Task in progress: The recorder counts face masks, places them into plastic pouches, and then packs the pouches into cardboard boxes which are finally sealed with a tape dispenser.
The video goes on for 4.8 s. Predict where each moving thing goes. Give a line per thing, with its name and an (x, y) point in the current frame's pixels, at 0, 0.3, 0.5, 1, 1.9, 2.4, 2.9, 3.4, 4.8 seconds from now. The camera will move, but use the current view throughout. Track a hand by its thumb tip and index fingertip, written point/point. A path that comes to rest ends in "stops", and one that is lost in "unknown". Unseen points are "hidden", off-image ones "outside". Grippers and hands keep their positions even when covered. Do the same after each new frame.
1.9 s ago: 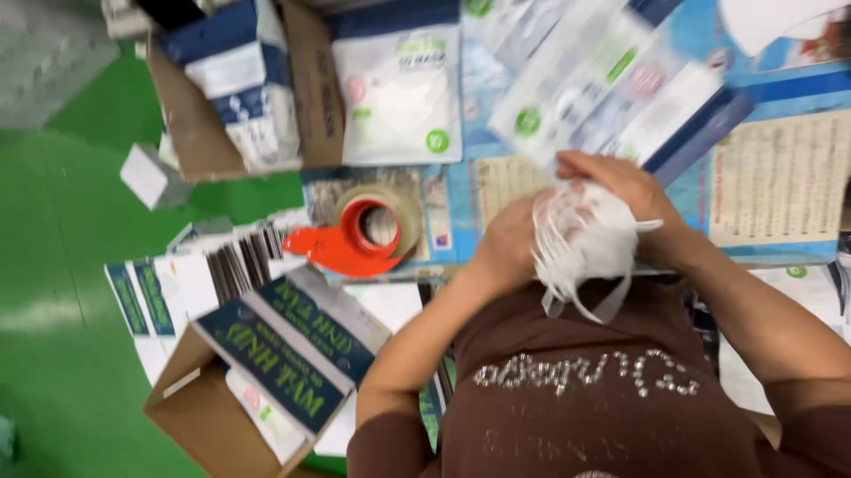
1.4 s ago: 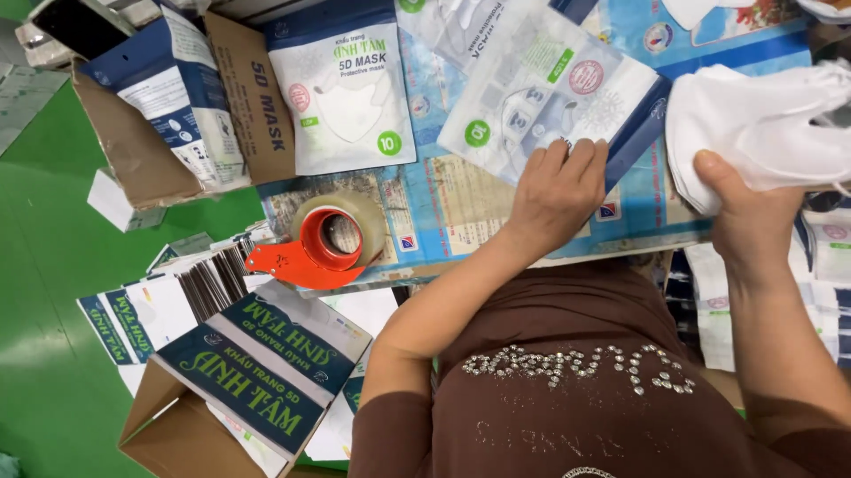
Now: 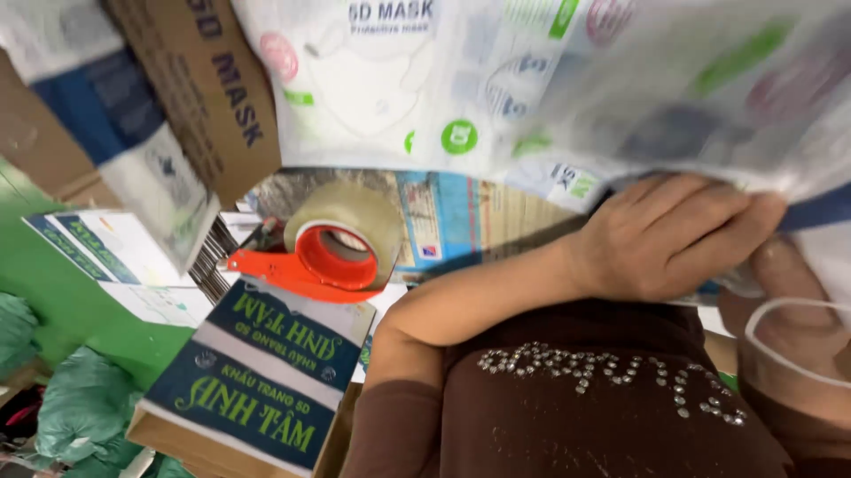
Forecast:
white and blue mask pouch: (705, 106) (762, 187) (688, 219) (701, 298) (624, 325) (535, 217) (364, 102) (389, 53) (413, 74)
white and blue mask pouch: hidden hidden hidden (427, 40) (427, 40) (427, 40) (558, 67) (643, 30) outside
left hand: (754, 232)/(771, 196) (722, 272)/(737, 221) (722, 310)/(759, 273) (709, 310)/(727, 249) (656, 350)/(657, 327) (453, 211)/(435, 194) (284, 110)/(283, 101) (459, 95)/(472, 27) (688, 155)/(669, 61)

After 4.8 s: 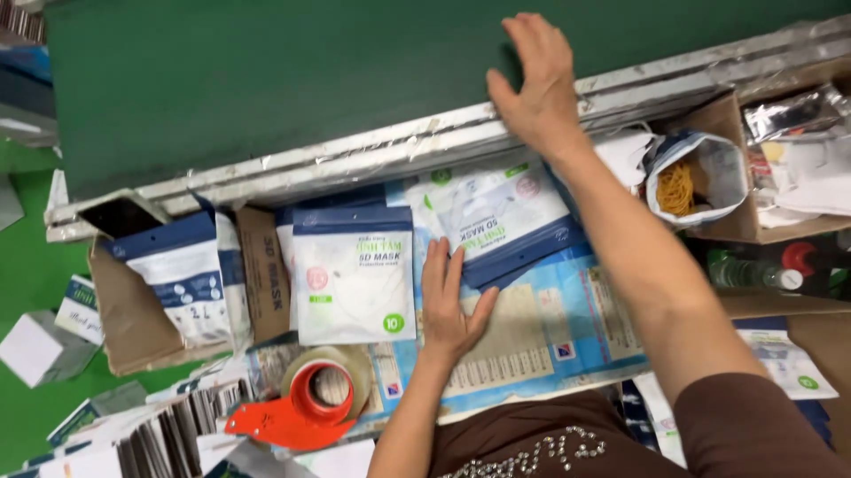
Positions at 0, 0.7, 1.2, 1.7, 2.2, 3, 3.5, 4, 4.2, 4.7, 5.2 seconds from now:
white and blue mask pouch: (495, 219) (495, 219) (495, 219) (495, 219) (495, 219) (495, 219) (461, 215) (462, 190) (454, 198) (458, 248) (508, 305)
stack of white face masks: hidden hidden outside (560, 160) (508, 310) (505, 359) (597, 268) (573, 282) (571, 289) (570, 283) (577, 351)
left hand: (493, 290)/(458, 249) (499, 294)/(469, 250) (509, 306)/(489, 260) (509, 308)/(487, 260) (493, 336)/(484, 306) (503, 384)/(501, 361) (468, 259)/(469, 240) (471, 239)/(469, 237) (471, 241)/(470, 237) (509, 284)/(505, 282) (569, 389)/(552, 369)
right hand: (495, 79)/(507, 28) (485, 83)/(507, 23) (480, 65)/outside unknown

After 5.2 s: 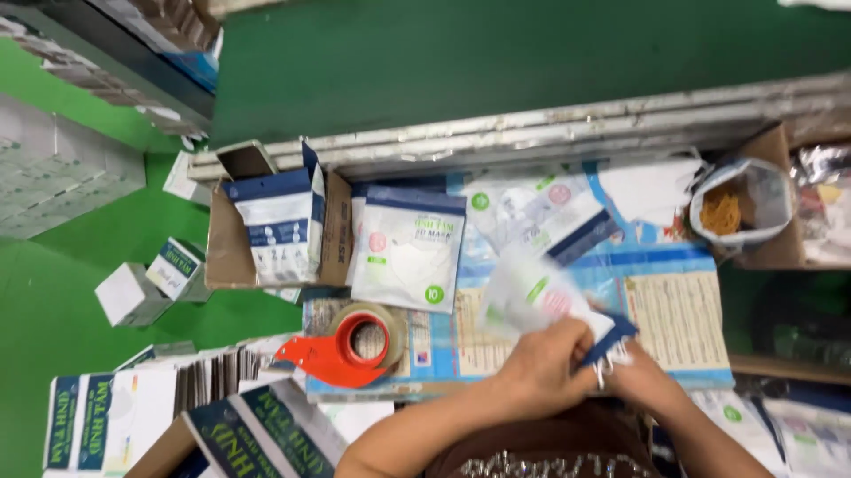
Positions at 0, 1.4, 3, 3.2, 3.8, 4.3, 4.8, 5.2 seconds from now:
white and blue mask pouch: (552, 305) (583, 346) outside hidden hidden hidden hidden hidden
printed white and blue cardboard box: (246, 438) (246, 438) outside outside outside outside outside outside
red tape dispenser: (348, 348) (348, 348) (348, 348) (348, 348) (348, 348) (348, 348) (379, 347) (317, 469)
left hand: (596, 362)/(583, 342) (548, 318)/(536, 300) (183, 444)/(187, 450) unknown
right hand: (582, 356)/(591, 308) (639, 369)/(641, 360) (449, 413)/(438, 398) outside outside/(345, 475) outside (398, 367)/(399, 344) outside/(329, 441)

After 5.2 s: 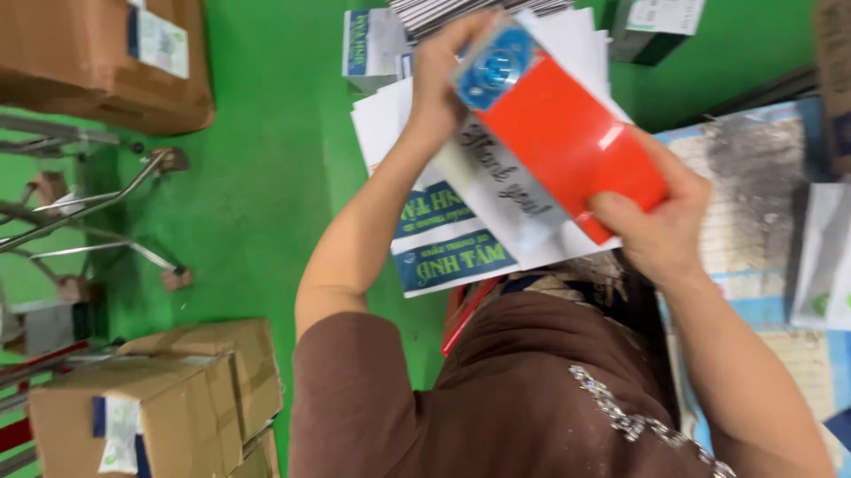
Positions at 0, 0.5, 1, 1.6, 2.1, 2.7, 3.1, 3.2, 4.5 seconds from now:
printed white and blue cardboard box: (512, 159) (506, 180) (506, 180) (522, 163) (512, 157) (392, 88) hidden hidden hidden
red tape dispenser: (565, 133) (571, 150) (573, 177) (542, 185) (686, 309) (687, 173) (701, 191) (669, 208) outside
printed white and blue cardboard box: hidden hidden hidden hidden hidden (462, 202) (462, 202) (462, 202) (465, 101)
left hand: (488, 46)/(485, 17) (491, 73)/(510, 92) (487, 63)/(489, 74) (473, 102)/(462, 95) (480, 95)/(457, 138) (315, 106)/(349, 101) unknown
right hand: (594, 193)/(613, 132) (618, 217)/(634, 152) (627, 229)/(645, 170) (566, 186)/(584, 147) (723, 345)/(732, 284) (622, 229)/(684, 181) (635, 245)/(681, 188) (619, 264)/(651, 220) (551, 48)/outside

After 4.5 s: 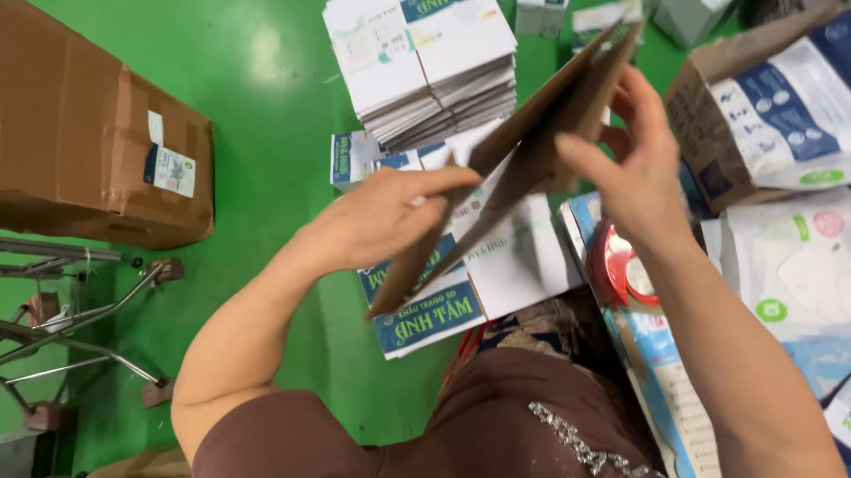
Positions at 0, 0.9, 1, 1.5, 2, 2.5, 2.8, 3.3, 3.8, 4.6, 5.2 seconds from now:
red tape dispenser: (622, 266) (622, 266) (622, 266) (622, 266) (679, 213) (693, 232) (523, 186) (539, 243) (502, 197) (635, 338) (636, 194)
printed white and blue cardboard box: (512, 173) (467, 201) (472, 194) (470, 189) (443, 187) (479, 182) (471, 234) (472, 277) (472, 277) (481, 204) (363, 217)
left hand: (434, 202)/(470, 169) (439, 165)/(463, 147) (372, 146)/(400, 133) (403, 204)/(389, 140) (399, 139)/(383, 132) (431, 135)/(412, 126) (429, 165)/(432, 143) (441, 167)/(457, 179) (408, 143)/(411, 145) (395, 182)/(399, 160) (263, 196)/(279, 195)
right hand: (566, 146)/(612, 61) (500, 215)/(512, 160) (509, 207)/(545, 131) (567, 159)/(555, 95) (596, 244)/(638, 205) (737, 263)/(749, 225) (570, 232)/(582, 179) (590, 299)/(602, 242) (507, 208)/(529, 167) (626, 345)/(626, 296) (582, 260)/(617, 196)

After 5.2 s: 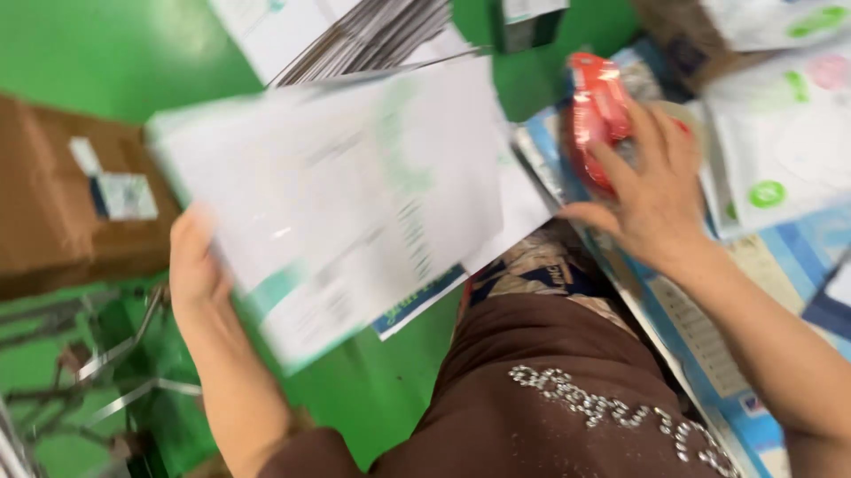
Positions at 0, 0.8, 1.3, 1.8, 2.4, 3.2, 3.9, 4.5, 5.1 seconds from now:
white and blue mask pouch: (785, 139) outside (827, 115) stops
printed white and blue cardboard box: (339, 206) (408, 103) stops
stack of white face masks: hidden hidden outside outside (812, 345) (760, 408) outside outside (839, 425)
right hand: (568, 206)/(593, 128) outside outside unknown

